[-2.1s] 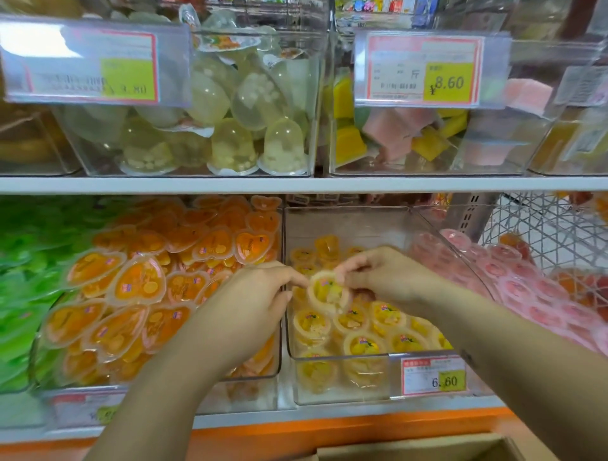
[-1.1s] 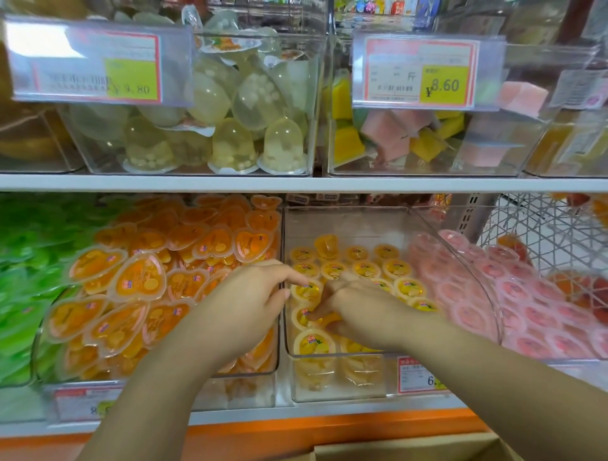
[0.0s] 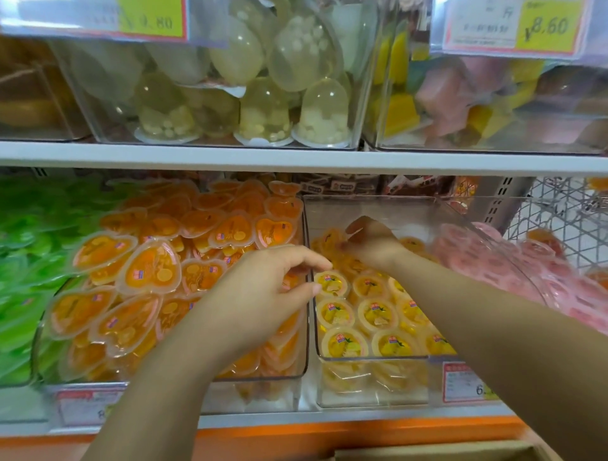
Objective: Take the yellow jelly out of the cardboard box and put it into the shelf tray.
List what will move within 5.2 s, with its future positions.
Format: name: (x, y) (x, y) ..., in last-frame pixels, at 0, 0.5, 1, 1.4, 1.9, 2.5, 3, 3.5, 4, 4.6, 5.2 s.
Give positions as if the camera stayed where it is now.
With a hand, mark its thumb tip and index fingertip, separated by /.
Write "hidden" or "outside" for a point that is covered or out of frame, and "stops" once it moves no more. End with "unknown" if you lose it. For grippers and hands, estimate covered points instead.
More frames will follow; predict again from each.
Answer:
yellow jelly cup: (333, 241) (327, 231) (322, 237) stops
left hand: (324, 277)/(345, 260) (330, 280)/(350, 263) (327, 279)/(345, 261) (326, 275)/(346, 258) (337, 374)/(356, 350) outside outside outside outside outside outside
right hand: (333, 241)/(344, 232) (343, 233)/(344, 227) (325, 245)/(327, 239) (341, 246)/(326, 230) (496, 365)/(472, 354) outside outside outside outside outside outside

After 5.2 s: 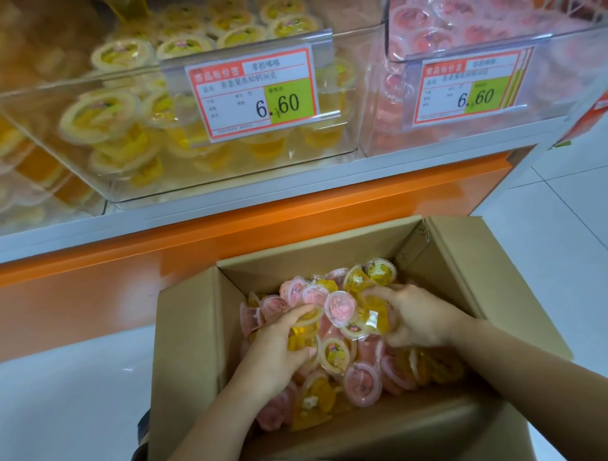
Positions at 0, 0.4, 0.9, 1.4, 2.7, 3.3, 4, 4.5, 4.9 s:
bunch of yellow jelly cups: (304, 331) (298, 330) (296, 322) (293, 324) (296, 323) (263, 295) outside (127, 33) hidden
bunch of yellow jelly cups: (372, 316) (364, 310) (361, 312) (358, 326) (361, 327) (377, 297) outside (217, 10) hidden
left hand: (313, 349)/(318, 301) (309, 345)/(313, 295) (308, 338)/(310, 289) (304, 339)/(308, 288) (307, 338)/(309, 287) (291, 319)/(297, 229) outside (124, 48)/outside (98, 12)/outside
right hand: (378, 336)/(358, 291) (366, 321)/(355, 285) (363, 333)/(354, 292) (365, 336)/(339, 297) (358, 334)/(351, 305) (347, 313)/(344, 236) outside (180, 18)/outside outside

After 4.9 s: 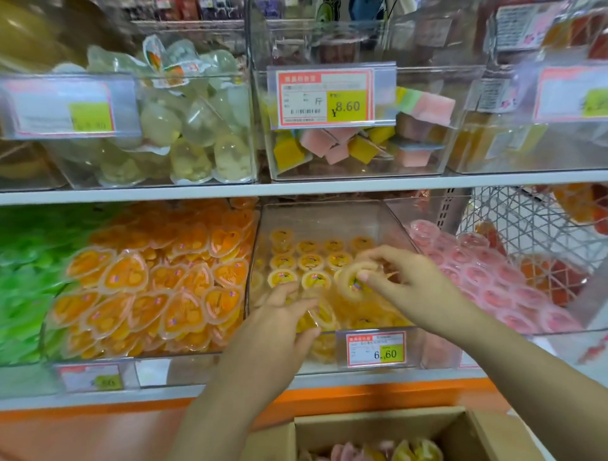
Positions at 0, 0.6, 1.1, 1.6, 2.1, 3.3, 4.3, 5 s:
yellow jelly cup: (355, 280) (308, 300) (306, 236) stops
yellow jelly cup: hidden hidden (313, 313) (313, 313) (318, 307) (333, 235) (328, 234) (328, 234)
yellow jelly cup: hidden hidden hidden hidden hidden (352, 298) (349, 262) (357, 242)
yellow jelly cup: (318, 316) (299, 319) (283, 321) stops
left hand: (323, 317)/(326, 285) (310, 285)/(317, 281) (253, 282)/(263, 270) (252, 281)/(265, 269) (252, 280)/(267, 270) (251, 282)/(267, 270) (253, 287)/(267, 273) (253, 287)/(269, 274)
right hand: (357, 272)/(350, 263) (317, 286)/(322, 282) (321, 240)/(320, 242) (320, 244)/(320, 232) (317, 329)/(306, 296) (344, 248)/(340, 239) (352, 278)/(346, 244) (360, 252)/(361, 234)

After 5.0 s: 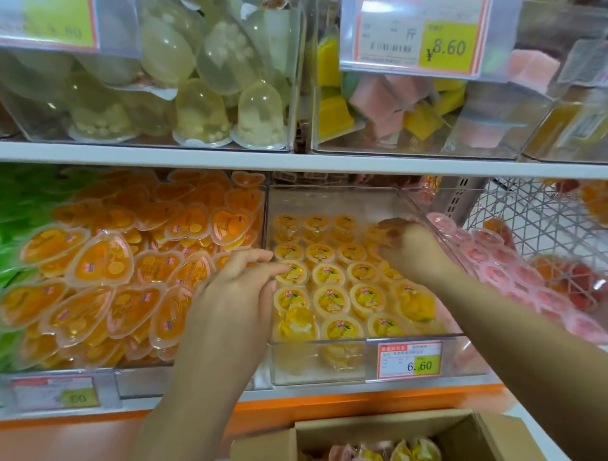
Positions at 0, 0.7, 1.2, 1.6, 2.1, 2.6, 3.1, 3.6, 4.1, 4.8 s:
yellow jelly cup: (415, 303) (415, 303) (410, 302) (355, 286) (330, 285) (338, 263) (294, 240) stops
yellow jelly cup: (297, 325) (297, 325) (297, 325) (297, 325) (297, 325) (297, 325) (297, 325) (297, 325) (318, 282) (326, 274)
left hand: (267, 285)/(286, 269) (268, 289)/(286, 271) (270, 280)/(289, 266) (310, 272)/(322, 251) (321, 280)/(332, 247) (322, 272)/(321, 278) (257, 283)/(275, 269) (250, 286)/(270, 269) (268, 286)/(280, 254) (306, 281)/(310, 268)
right hand: (378, 246)/(378, 225) (377, 245)/(375, 226) (412, 317)/(396, 289) (370, 302)/(348, 268) (365, 281)/(345, 277) (340, 272)/(343, 262) (305, 240)/(299, 236) (300, 237)/(305, 245) (313, 271)/(310, 267) (339, 268)/(339, 267)

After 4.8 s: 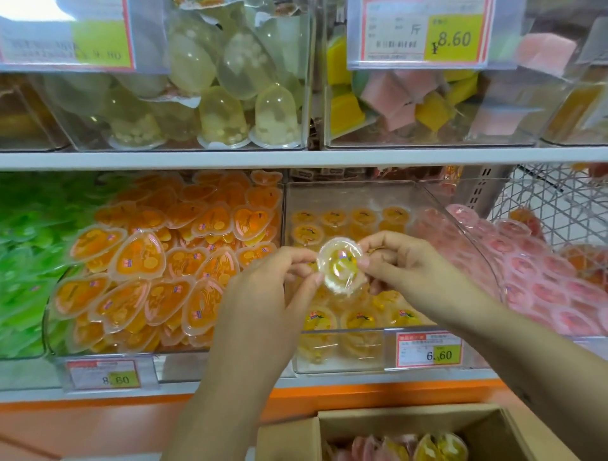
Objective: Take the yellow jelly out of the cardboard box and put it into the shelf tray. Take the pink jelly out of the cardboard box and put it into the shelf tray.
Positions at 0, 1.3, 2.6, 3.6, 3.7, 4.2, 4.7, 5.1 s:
yellow jelly cup: (342, 265) (361, 270) hidden hidden hidden hidden hidden hidden
bunch of pink jelly cups: hidden outside outside outside outside outside (595, 284) hidden
left hand: (323, 271)/(326, 259) (376, 429)/(394, 422) outside/(381, 439) outside/(543, 453) (566, 460)/(607, 447) (562, 283)/(573, 254) (552, 288)/(537, 264) outside
right hand: (356, 260)/(355, 258) (468, 381)/(454, 368) outside/(393, 448) outside/(544, 410) outside/(603, 395) (574, 311)/(567, 273) (585, 300)/(580, 272) outside

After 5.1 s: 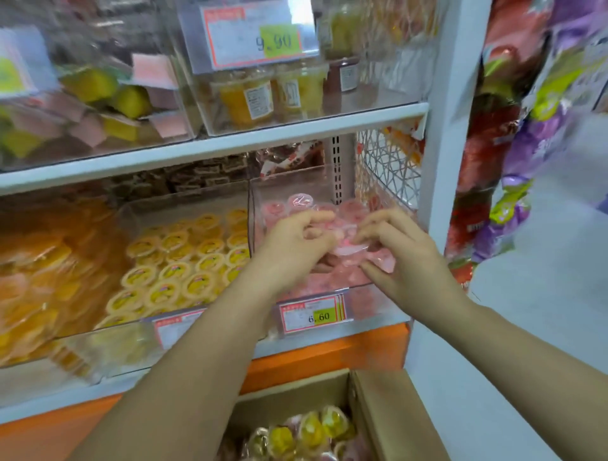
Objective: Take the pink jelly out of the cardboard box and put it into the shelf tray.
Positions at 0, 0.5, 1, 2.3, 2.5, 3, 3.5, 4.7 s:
pink jelly cup: (348, 243) (331, 245) (329, 197) stops
pink jelly cup: hidden hidden (310, 267) (341, 240) (335, 233) (351, 238) (361, 207) hidden
left hand: (342, 233)/(340, 216) (324, 231)/(332, 213) (270, 198)/(279, 193) (332, 237)/(339, 223) (333, 229)/(332, 227) (350, 215)/(364, 209) (349, 220)/(346, 211) (341, 217)/(355, 192)
right hand: (363, 262)/(355, 243) (339, 246)/(349, 250) (336, 201)/(337, 200) (342, 219)/(336, 234) (345, 217)/(329, 220) (355, 234)/(359, 230) (382, 221)/(387, 216) (425, 206)/(448, 205)

